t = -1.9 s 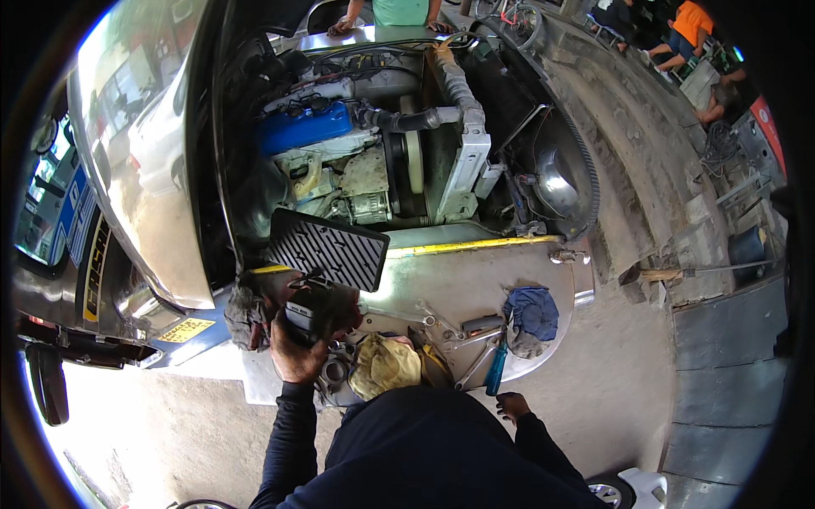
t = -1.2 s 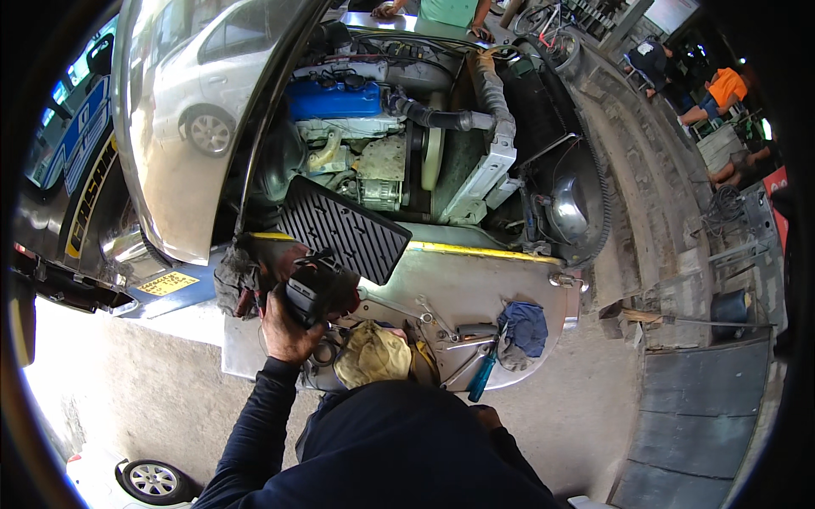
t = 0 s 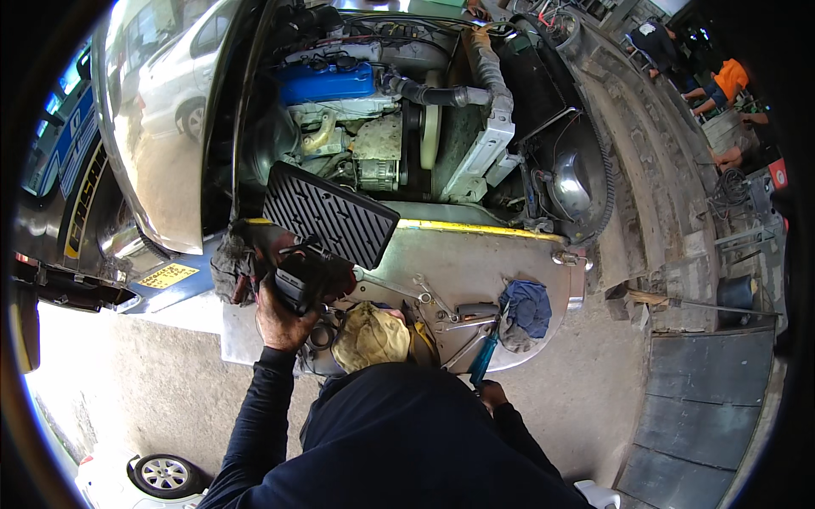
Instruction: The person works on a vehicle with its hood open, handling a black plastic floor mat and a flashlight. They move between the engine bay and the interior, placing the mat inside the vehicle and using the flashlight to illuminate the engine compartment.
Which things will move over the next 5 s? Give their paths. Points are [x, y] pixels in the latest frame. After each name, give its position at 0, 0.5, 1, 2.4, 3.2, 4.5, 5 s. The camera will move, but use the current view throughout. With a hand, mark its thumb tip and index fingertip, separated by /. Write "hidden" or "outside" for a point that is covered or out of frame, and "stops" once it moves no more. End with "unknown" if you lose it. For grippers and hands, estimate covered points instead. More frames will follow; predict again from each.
right hand: [473, 381]/[471, 385] [470, 384]/[470, 386] [471, 383]/[470, 385] [471, 381]/[470, 385] [470, 378]/[467, 381] [531, 354]/[523, 355] [613, 211]/[633, 212]

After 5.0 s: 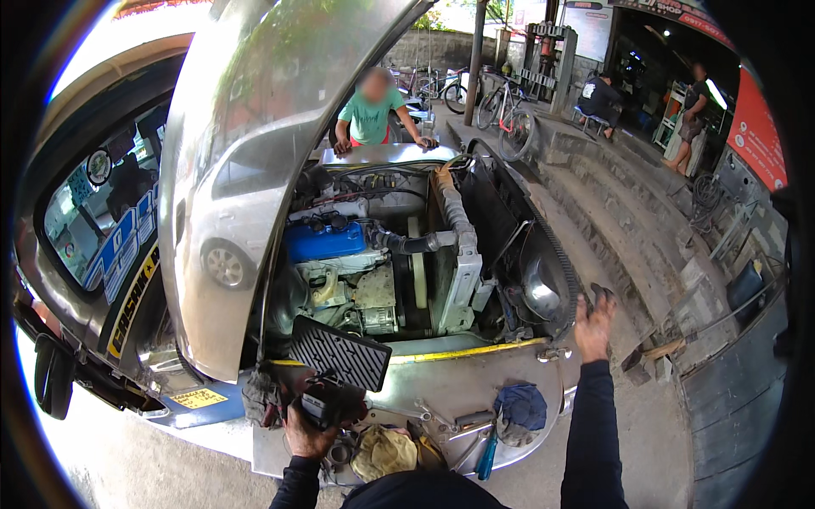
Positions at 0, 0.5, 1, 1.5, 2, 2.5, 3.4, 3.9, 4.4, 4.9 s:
left hand: [338, 413]/[305, 395] [337, 418]/[304, 398] [341, 415]/[305, 397] [339, 414]/[308, 396] [338, 417]/[303, 397] [338, 416]/[302, 398] [336, 417]/[295, 390] [335, 414]/[299, 393] [331, 405]/[302, 378] [340, 409]/[316, 377]
right hand: [578, 297]/[599, 288] [541, 297]/[560, 286] [535, 301]/[558, 285] [534, 302]/[557, 286] [534, 301]/[557, 286] [532, 302]/[555, 286] [529, 304]/[551, 289] [529, 301]/[552, 286] [537, 316]/[562, 299] [475, 458]/[488, 444]

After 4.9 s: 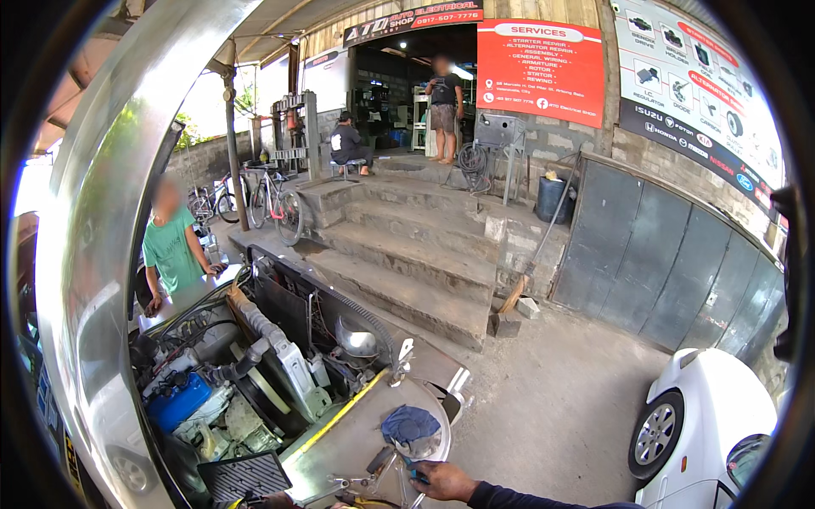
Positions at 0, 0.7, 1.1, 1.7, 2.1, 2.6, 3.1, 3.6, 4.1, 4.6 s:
black work light with ribbed rectangular panel: [248, 487] [424, 500] [551, 484] [581, 431] [534, 429] [525, 408] [485, 353] [498, 326] [476, 302] [443, 288]
left hand: outside outside outside [553, 474]/[530, 452] [533, 464]/[504, 444] [527, 455]/[488, 449] [492, 420]/[446, 409] [504, 386]/[484, 359] [493, 347]/[460, 343] [466, 323]/[434, 327]
right hand: [412, 484]/[412, 468] [472, 507]/[468, 494] outside [555, 483]/[553, 472] [562, 456]/[554, 448] [531, 436]/[521, 430] [538, 426]/[533, 423] [499, 337]/[498, 344] [462, 309]/[454, 321] [452, 318]/[445, 327]

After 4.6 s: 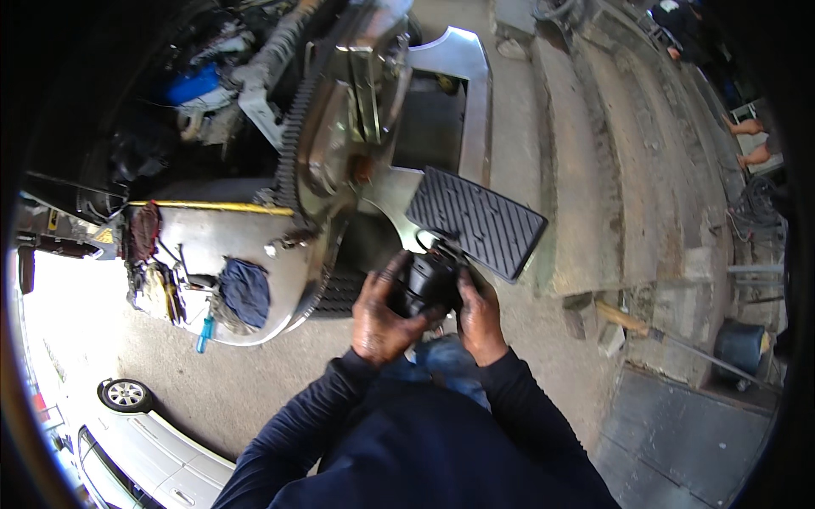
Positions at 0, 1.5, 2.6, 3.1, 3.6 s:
black work light with ribbed rectangular panel: [461, 239] [451, 223] [448, 215] stops
left hand: [437, 313]/[403, 252] [452, 251]/[433, 237] [745, 115]/[745, 100] unknown
right hand: [465, 273]/[450, 265] [448, 252]/[449, 237] [782, 264]/[783, 260] unknown

